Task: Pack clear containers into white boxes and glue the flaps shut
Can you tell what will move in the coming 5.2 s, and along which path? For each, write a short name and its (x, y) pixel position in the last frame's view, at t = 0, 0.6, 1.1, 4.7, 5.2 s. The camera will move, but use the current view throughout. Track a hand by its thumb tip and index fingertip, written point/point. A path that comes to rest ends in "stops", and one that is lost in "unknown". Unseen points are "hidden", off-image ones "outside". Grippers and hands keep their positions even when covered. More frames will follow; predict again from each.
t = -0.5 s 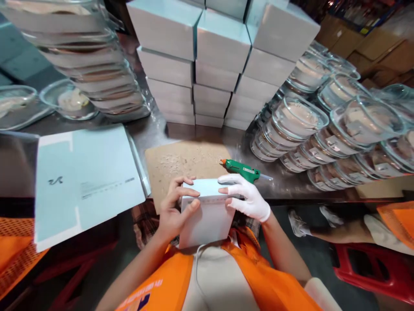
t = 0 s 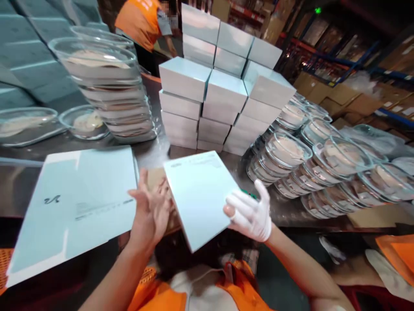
white box: (201, 197) (233, 66) (235, 77) (235, 77) hidden
white box: (76, 207) (91, 197) (177, 200) (202, 231) (209, 229)
green glue gun: (240, 197) (240, 197) (240, 197) (251, 212) (235, 188)
left hand: (139, 189)/(146, 168) (79, 187)/(23, 191) (154, 216)/(141, 191) (195, 232)/(192, 221) (196, 239)/(195, 226)
right hand: (224, 215)/(220, 212) (236, 104)/(244, 82) (225, 206)/(229, 187) (239, 221)/(239, 227) (235, 206)/(235, 198)

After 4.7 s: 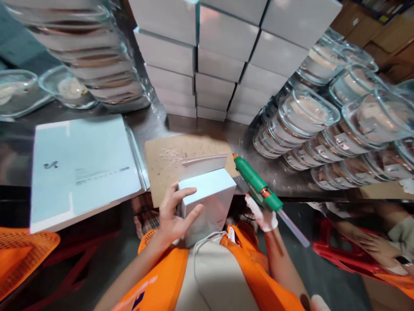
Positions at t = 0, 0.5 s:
green glue gun: (257, 184) (241, 159)
right hand: (244, 192)/(244, 197) (239, 177)/(240, 169)

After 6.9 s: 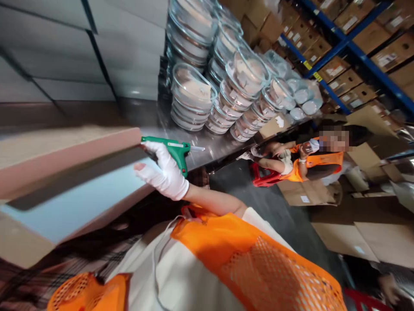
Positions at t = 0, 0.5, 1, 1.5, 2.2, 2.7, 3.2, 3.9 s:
white box: (74, 190) (57, 193) (97, 184) (97, 178) (108, 199) (105, 194) (107, 188) (106, 202)
green glue gun: (171, 149) (171, 149) (171, 149) (171, 149) (169, 141) (169, 183) (167, 166) (165, 149)
right hand: (115, 164)/(133, 141) (124, 167)/(131, 144) (138, 156)/(144, 145) (134, 160)/(126, 162) (174, 151)/(180, 156) (155, 197)/(157, 189) unknown

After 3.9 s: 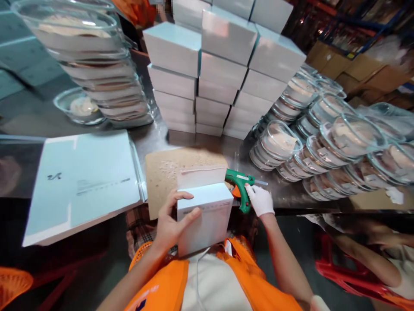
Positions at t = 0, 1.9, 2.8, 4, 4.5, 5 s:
white box: (203, 212) (168, 121) (168, 30) stops
white box: (84, 183) (84, 183) (90, 178) (179, 237) (203, 198) (214, 208)
left hand: (197, 207)/(191, 201) (109, 169)/(108, 158) (75, 168)/(36, 180) (173, 253)/(180, 222) (182, 230)/(176, 223) unknown
right hand: (243, 179)/(241, 188) (190, 140)/(171, 121) (203, 205)/(199, 191) (212, 252)/(196, 252) (221, 236)/(239, 186) (235, 202)/(244, 190)

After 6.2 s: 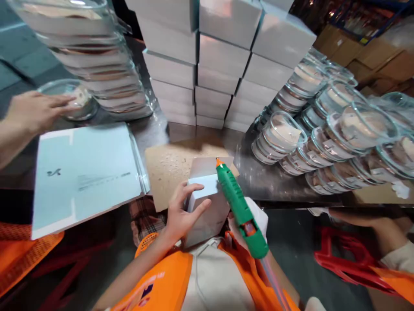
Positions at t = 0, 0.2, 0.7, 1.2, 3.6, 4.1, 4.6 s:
white box: (207, 200) (209, 198) (202, 200) (202, 202) (194, 181) (197, 190) (218, 187)
green glue gun: (241, 208) (226, 209) (250, 188) (237, 170) (244, 176) stops
clear lidded container: (286, 131) (286, 131) (286, 131) (286, 131) (315, 138) (245, 186) (221, 187)
left hand: (206, 198)/(201, 190) (207, 200)/(202, 191) (195, 200)/(190, 192) (193, 201)/(188, 192) (187, 201)/(164, 175) (201, 204)/(186, 174) (207, 218)/(199, 196)
right hand: (225, 215)/(229, 207) (216, 217)/(219, 213) (238, 197)/(241, 200) (238, 171)/(239, 174) (274, 153)/(278, 146) (302, 163)/(278, 150) (238, 213)/(229, 185)

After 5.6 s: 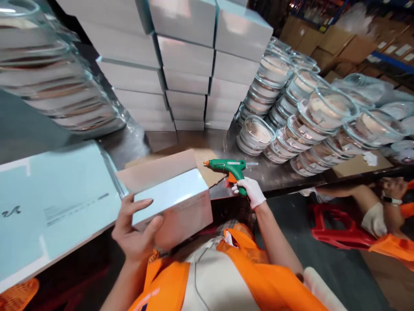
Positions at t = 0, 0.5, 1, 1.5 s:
white box: (169, 200) (198, 205) (198, 204) (193, 209)
green glue gun: (230, 168) (236, 198) (221, 196) (232, 170)
left hand: (165, 210)/(155, 204) (197, 199)/(192, 193) (195, 201)/(191, 195) (183, 206)/(175, 199)
right hand: (234, 180)/(236, 183) (223, 207)/(225, 210) (219, 205)/(225, 206) (233, 170)/(229, 182)

